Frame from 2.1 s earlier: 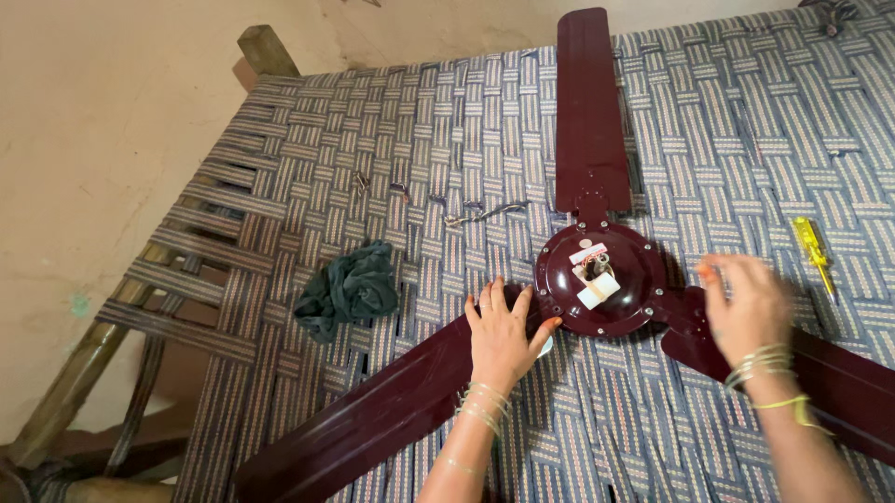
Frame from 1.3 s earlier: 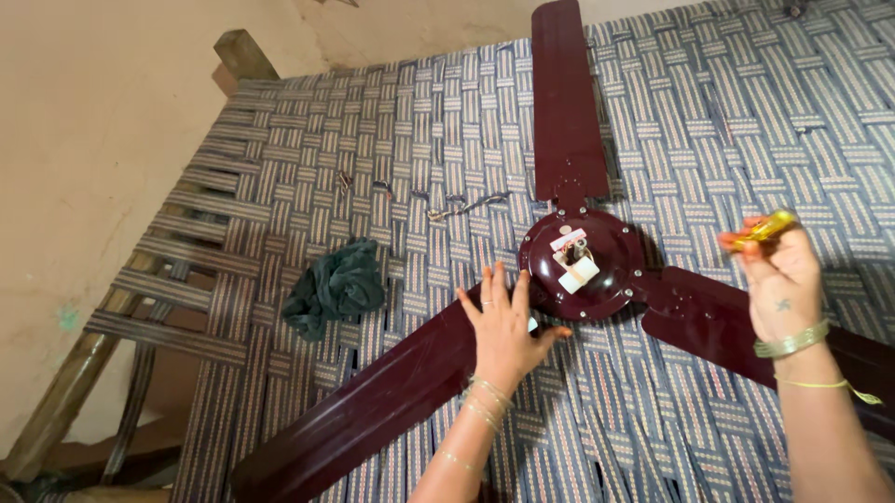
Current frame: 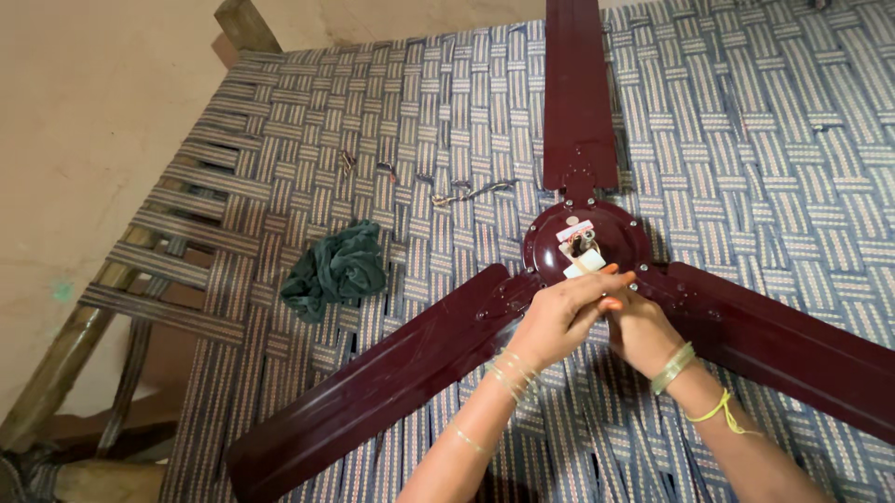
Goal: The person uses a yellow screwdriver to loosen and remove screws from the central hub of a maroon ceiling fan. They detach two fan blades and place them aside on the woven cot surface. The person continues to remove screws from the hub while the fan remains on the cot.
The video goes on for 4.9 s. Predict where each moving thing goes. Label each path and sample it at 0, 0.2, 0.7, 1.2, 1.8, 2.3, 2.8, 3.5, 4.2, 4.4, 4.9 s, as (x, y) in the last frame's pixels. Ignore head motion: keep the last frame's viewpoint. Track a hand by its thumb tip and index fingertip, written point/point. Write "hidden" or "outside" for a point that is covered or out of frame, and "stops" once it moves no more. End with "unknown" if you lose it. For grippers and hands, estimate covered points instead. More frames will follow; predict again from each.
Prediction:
left hand: (610, 304)/(626, 277) (610, 304)/(624, 279) (602, 303)/(596, 281) (594, 304)/(618, 282) (590, 296)/(610, 269) (607, 306)/(602, 287) (606, 308)/(606, 277) (600, 303)/(596, 283) (598, 302)/(603, 288) (598, 301)/(593, 279) (594, 302)/(598, 279)
right hand: (612, 315)/(601, 295) (599, 311)/(608, 290) (607, 314)/(598, 295) (616, 308)/(604, 290) (625, 302)/(615, 280) (628, 311)/(614, 289) (611, 308)/(614, 290) (622, 310)/(612, 281) (612, 308)/(617, 287) (619, 306)/(609, 286) (618, 304)/(612, 285)

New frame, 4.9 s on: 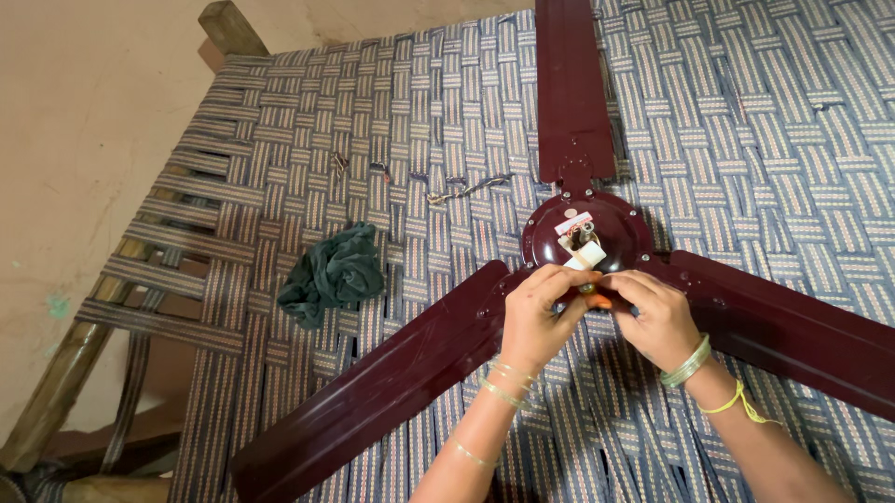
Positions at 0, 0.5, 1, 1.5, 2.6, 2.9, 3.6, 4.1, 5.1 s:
yellow screwdriver: (587, 289) (543, 276) (525, 276) (522, 282) (520, 289) stops
small silver screw: hidden hidden (594, 301) (590, 305) (590, 308) (603, 294) (847, 274) outside hidden
left hand: (591, 297)/(594, 274) (526, 255)/(523, 236) (498, 247)/(502, 232) (500, 248)/(506, 236) (498, 252)/(506, 245) stops
right hand: (616, 298)/(609, 279) (601, 306)/(603, 301) (598, 310)/(598, 297) (604, 303)/(594, 299) (607, 307)/(595, 303) (620, 288)/(605, 282) outside outside outside

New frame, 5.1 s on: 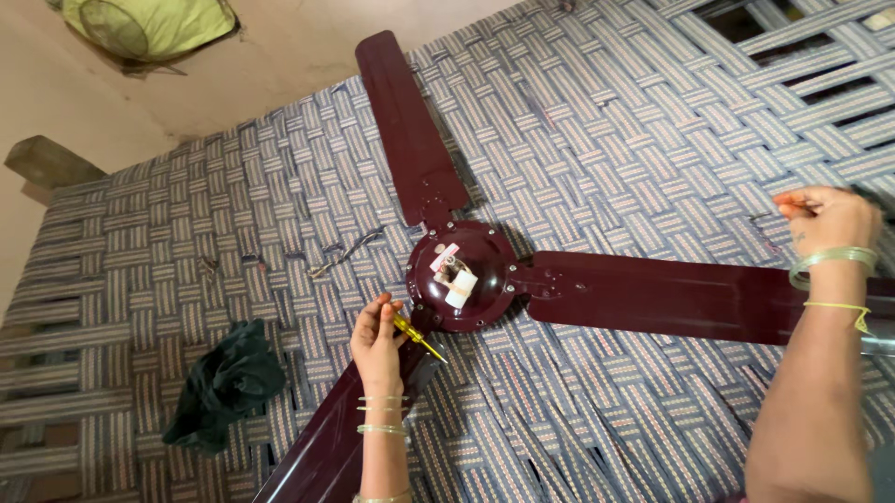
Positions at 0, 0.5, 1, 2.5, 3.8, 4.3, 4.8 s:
yellow screwdriver: (415, 335) (486, 335) (555, 270) (520, 268) (515, 271) stops
left hand: (387, 306)/(389, 296) (475, 326)/(467, 311) (419, 318)/(399, 303) (509, 291)/(506, 251) (520, 279)/(500, 270) (505, 278)/(512, 259) (525, 284)/(516, 258)
right hand: (787, 209)/(779, 202) (496, 357)/(488, 317) (542, 270)/(545, 266) (517, 283)/(519, 271) (531, 283)/(520, 270) (517, 281)/(522, 261) (519, 284)/(522, 259)

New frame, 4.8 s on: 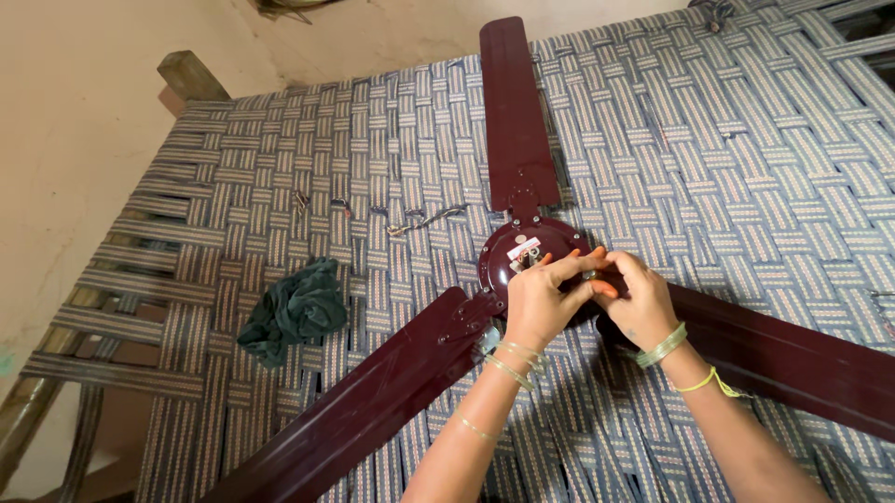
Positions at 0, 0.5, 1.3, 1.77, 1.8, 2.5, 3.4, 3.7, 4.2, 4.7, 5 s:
left hand: (607, 286)/(604, 258) (599, 281)/(602, 257) (611, 287)/(605, 256) (605, 284)/(605, 253) (605, 284)/(604, 253) (593, 277)/(590, 252) (597, 285)/(583, 264) (605, 289)/(598, 259) (600, 287)/(591, 255) (595, 284)/(599, 255) (589, 282)/(590, 257)

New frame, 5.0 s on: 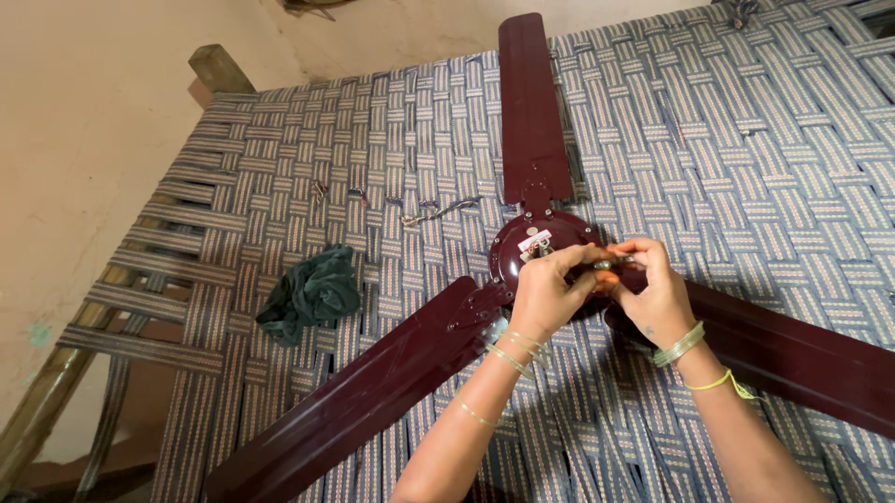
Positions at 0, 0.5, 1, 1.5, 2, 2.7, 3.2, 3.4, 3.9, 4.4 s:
yellow screwdriver: (603, 264) (540, 260) (431, 288) (431, 301) (436, 304) (574, 249) (593, 242) stops
small silver screw: hidden hidden (652, 265) outside hidden hidden hidden hidden hidden hidden
left hand: (599, 273)/(602, 249) (517, 218)/(525, 217) (422, 274)/(432, 265) (424, 270)/(431, 262) (423, 269)/(431, 261) (570, 243)/(569, 226) (583, 247)/(596, 223) (580, 244)/(595, 221) (586, 241)/(602, 223) (589, 245)/(608, 226)
right hand: (608, 278)/(627, 250) (592, 292)/(596, 283) (657, 261)/(658, 255) outside (726, 240)/(726, 234) (636, 247)/(637, 238) stops

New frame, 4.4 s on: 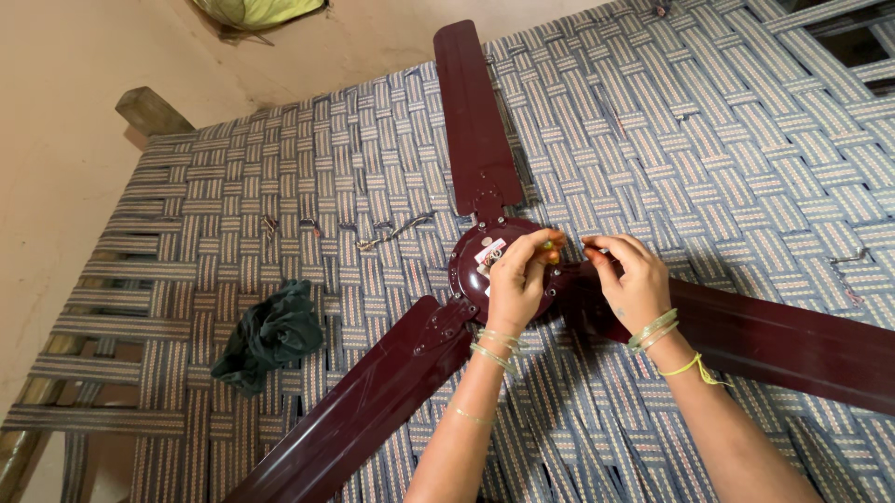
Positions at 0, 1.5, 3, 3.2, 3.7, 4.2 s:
yellow screwdriver: (548, 249) (569, 255) (569, 250) (561, 253) (571, 253) (572, 253)
left hand: (541, 253)/(555, 233) (563, 262)/(546, 239) (557, 263)/(563, 248) (566, 260)/(555, 249) (562, 268)/(571, 243) (569, 269)/(571, 241)
right hand: (590, 251)/(589, 240) (570, 260)/(575, 245) (570, 250)/(567, 237) (574, 247)/(554, 235) (587, 244)/(575, 235) (579, 251)/(577, 239)

